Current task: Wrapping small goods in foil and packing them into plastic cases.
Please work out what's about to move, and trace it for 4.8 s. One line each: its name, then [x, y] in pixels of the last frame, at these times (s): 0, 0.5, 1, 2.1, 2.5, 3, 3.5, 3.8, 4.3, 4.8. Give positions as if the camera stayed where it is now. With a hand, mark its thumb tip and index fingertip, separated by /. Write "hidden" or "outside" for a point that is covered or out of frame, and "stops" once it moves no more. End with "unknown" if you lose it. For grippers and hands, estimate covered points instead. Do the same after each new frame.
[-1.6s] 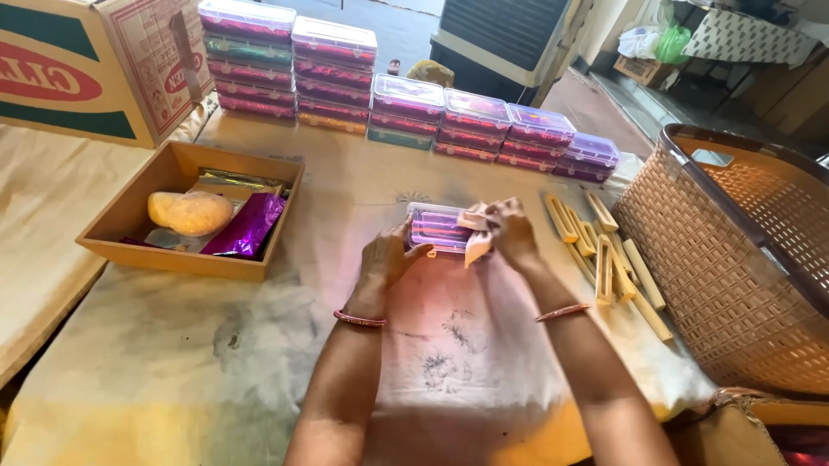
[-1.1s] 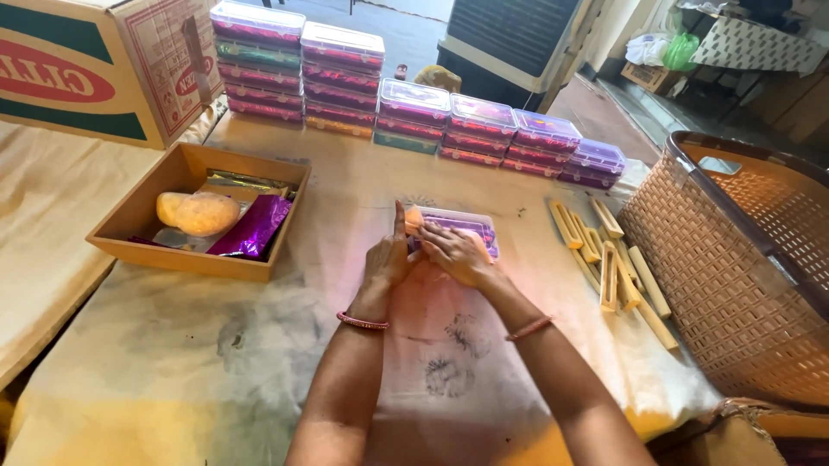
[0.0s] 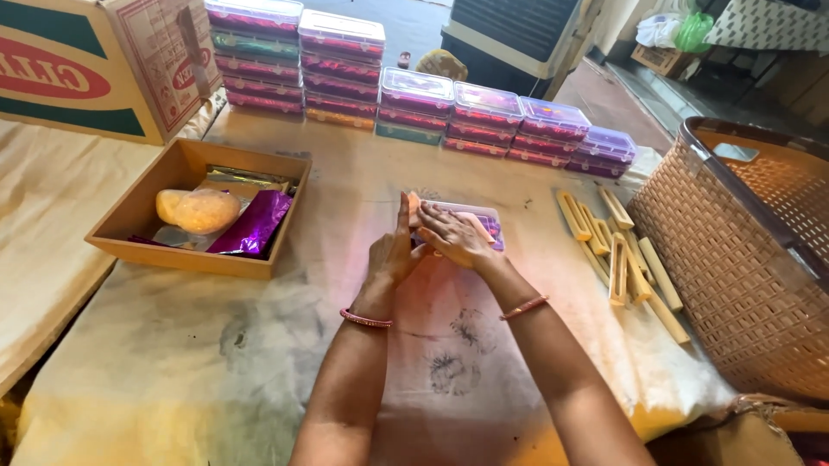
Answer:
small peach wiping cloth: [434, 214] [456, 229] [436, 196] [417, 199] [479, 209] [434, 192] [477, 221] [448, 194] [423, 227] [416, 196]
left hand: [436, 249]/[397, 192] [438, 249]/[397, 192] [437, 250]/[399, 192] [434, 246]/[414, 237] [438, 247]/[419, 216] [438, 247]/[418, 218] [437, 247]/[408, 201] [436, 247]/[417, 215] [427, 246]/[398, 196] [435, 248]/[402, 193]
right hand: [427, 233]/[421, 211] [464, 246]/[455, 233] [422, 216]/[433, 190] [413, 226]/[423, 199] [470, 246]/[478, 211] [422, 224]/[441, 193] [476, 250]/[473, 223] [432, 222]/[451, 193] [428, 254]/[420, 230] [417, 227]/[424, 197]

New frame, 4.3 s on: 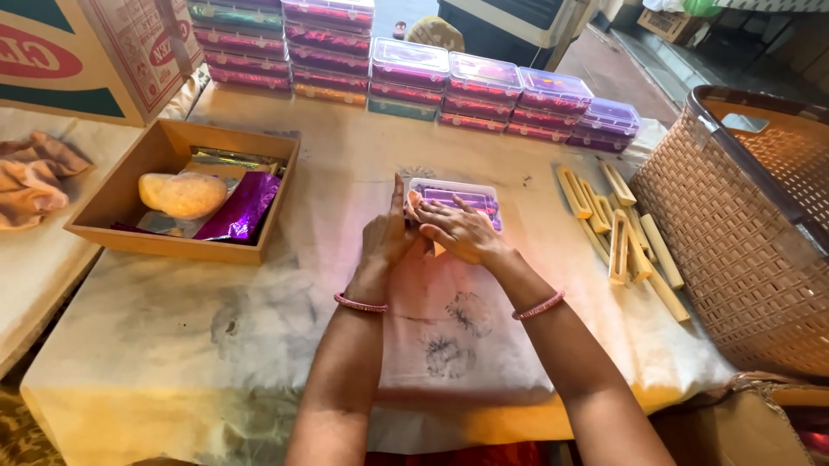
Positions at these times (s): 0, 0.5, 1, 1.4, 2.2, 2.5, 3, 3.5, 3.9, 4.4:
small peach wiping cloth: [417, 207] [410, 175] [471, 209] [412, 187] [428, 200] [473, 211] [500, 193] [476, 182] [477, 181] [461, 190]
left hand: [423, 226]/[392, 175] [431, 228]/[395, 172] [432, 228]/[392, 171] [431, 228]/[394, 169] [430, 225]/[419, 197] [436, 224]/[419, 196] [437, 236]/[423, 193] [447, 235]/[423, 197] [448, 235]/[425, 201] [451, 224]/[403, 160]
right hand: [423, 234]/[414, 210] [412, 208]/[419, 176] [478, 226]/[465, 210] [418, 215]/[412, 191] [428, 225]/[432, 194] [462, 223]/[460, 207] [478, 237]/[502, 191] [470, 222]/[482, 182] [466, 203]/[474, 179] [421, 197]/[423, 182]

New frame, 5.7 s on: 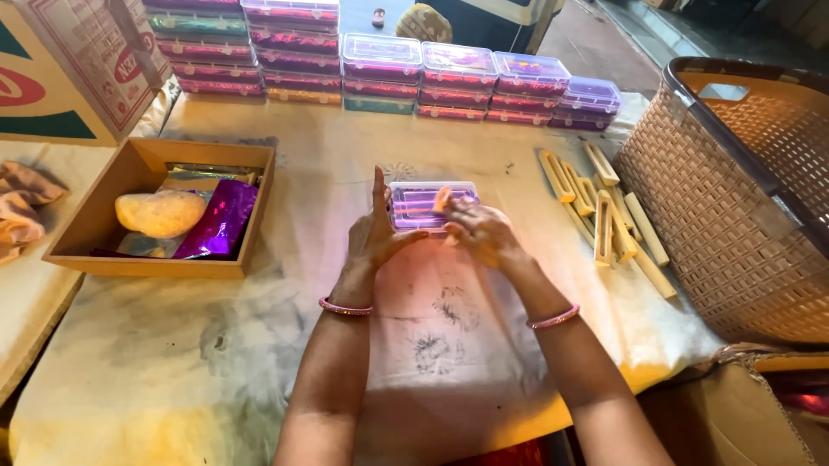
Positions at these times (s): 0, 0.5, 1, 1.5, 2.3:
small peach wiping cloth: [446, 205] [413, 173] [393, 198] [443, 167] [402, 206]
left hand: [425, 236]/[369, 169] [424, 237]/[369, 169] [418, 231]/[366, 169] [425, 230]/[394, 189] [416, 227]/[370, 169]
right hand: [447, 231]/[444, 207] [399, 209]/[412, 175] [399, 215]/[399, 211] [428, 187]/[441, 161] [419, 233]/[407, 214]

